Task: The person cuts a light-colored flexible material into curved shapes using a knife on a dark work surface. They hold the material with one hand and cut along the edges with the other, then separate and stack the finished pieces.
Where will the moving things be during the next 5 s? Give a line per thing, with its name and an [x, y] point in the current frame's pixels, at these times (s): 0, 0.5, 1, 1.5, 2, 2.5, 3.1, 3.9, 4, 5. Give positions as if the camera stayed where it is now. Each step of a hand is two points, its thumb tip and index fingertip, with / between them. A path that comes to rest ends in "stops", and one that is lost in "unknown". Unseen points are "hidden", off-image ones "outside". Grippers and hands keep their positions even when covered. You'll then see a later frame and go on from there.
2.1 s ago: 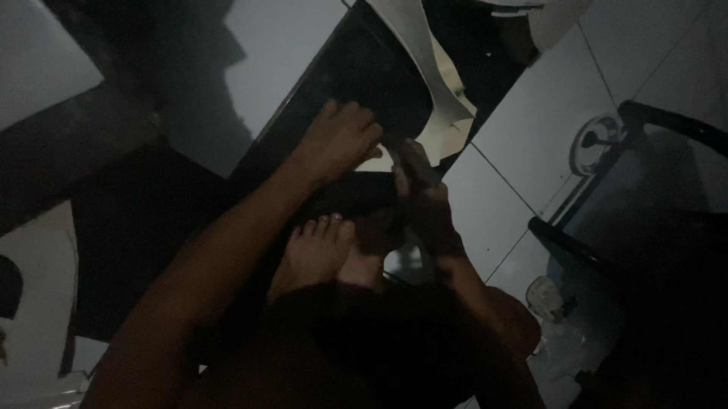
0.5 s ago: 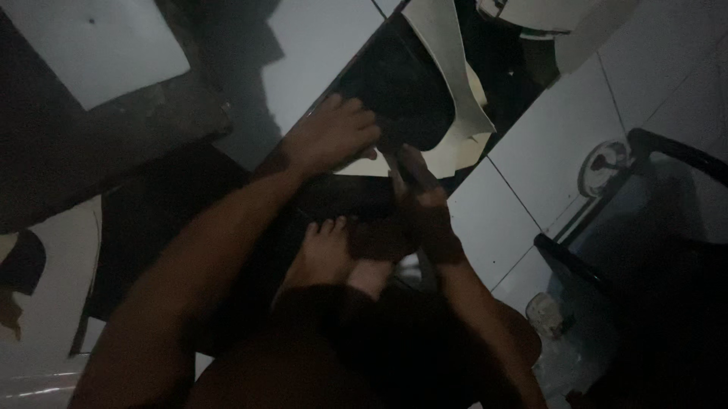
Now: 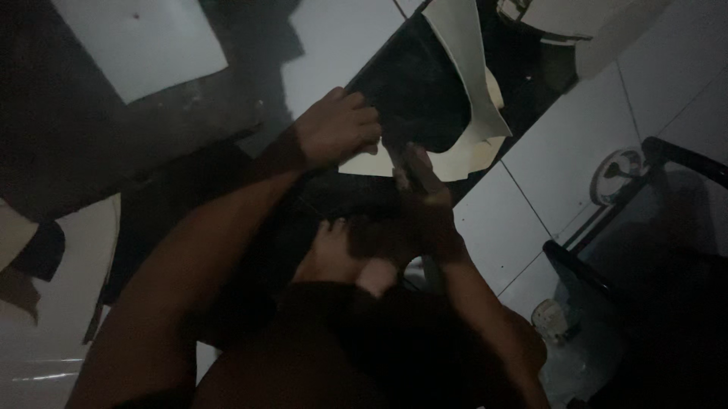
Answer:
dark cobbler's hammer: [419, 173] [414, 159] [403, 160] [393, 151] [389, 152] [453, 226] [458, 198] [442, 187] [444, 191] [429, 187]
curved cream leather piece: [479, 136] [477, 135] [479, 132] [477, 127] [466, 136] [447, 150] [467, 159] stops
left hand: [368, 153]/[367, 140] [362, 149]/[356, 132] [366, 152]/[354, 129] [368, 150]/[350, 131] [353, 156]/[327, 139] [384, 179]/[392, 155] [385, 169]/[397, 160] [384, 173]/[393, 166] [384, 171]/[393, 163] [394, 184]/[390, 154]
right hand: [401, 177]/[404, 160] [395, 169]/[402, 149] [387, 165]/[392, 145] [374, 157]/[376, 143] [375, 168]/[376, 176] [439, 204]/[442, 189] [438, 197]/[433, 177] [421, 193]/[423, 175] [427, 190]/[429, 172] [417, 194]/[421, 175]

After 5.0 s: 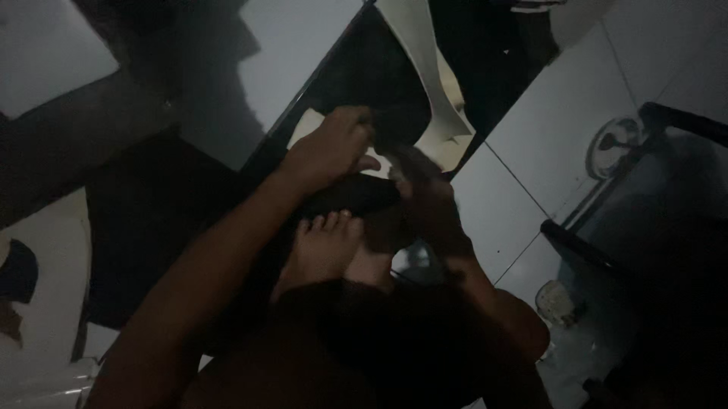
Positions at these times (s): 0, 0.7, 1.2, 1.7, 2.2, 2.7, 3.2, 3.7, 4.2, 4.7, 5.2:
dark cobbler's hammer: [414, 167] [448, 173] [444, 191] [456, 225] [466, 226] [477, 226] stops
curved cream leather piece: [447, 134] [449, 132] [437, 137] [455, 144] [507, 206] [448, 295] [424, 266] [402, 133] [391, 114] [406, 123] [384, 145]
left hand: [377, 169]/[369, 139] [371, 159]/[374, 131] [371, 172]/[383, 141] [400, 173]/[398, 167] [436, 232]/[441, 222] [431, 308]/[426, 273] [405, 251]/[413, 237] [380, 141]/[388, 126] [367, 125]/[354, 126] [396, 139]/[388, 137] [360, 144]/[352, 130]
right hand: [402, 176]/[404, 156] [417, 176]/[417, 156] [414, 177]/[411, 158] [434, 196]/[434, 181] [486, 286]/[483, 274] [478, 239]/[479, 221] [458, 224]/[459, 198] [414, 142]/[409, 129] [413, 161]/[431, 144] [421, 158]/[423, 150] [386, 175]/[387, 159]

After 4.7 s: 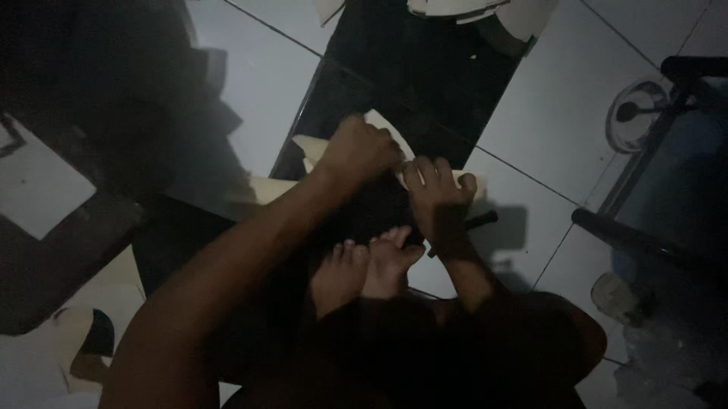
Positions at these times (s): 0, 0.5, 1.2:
curved cream leather piece: [389, 145] [373, 170] [376, 158]
left hand: [382, 163]/[375, 163] [352, 176]/[343, 165] [374, 164]/[371, 162]
right hand: [413, 174]/[412, 166] [382, 198]/[379, 183] [422, 181]/[437, 158]

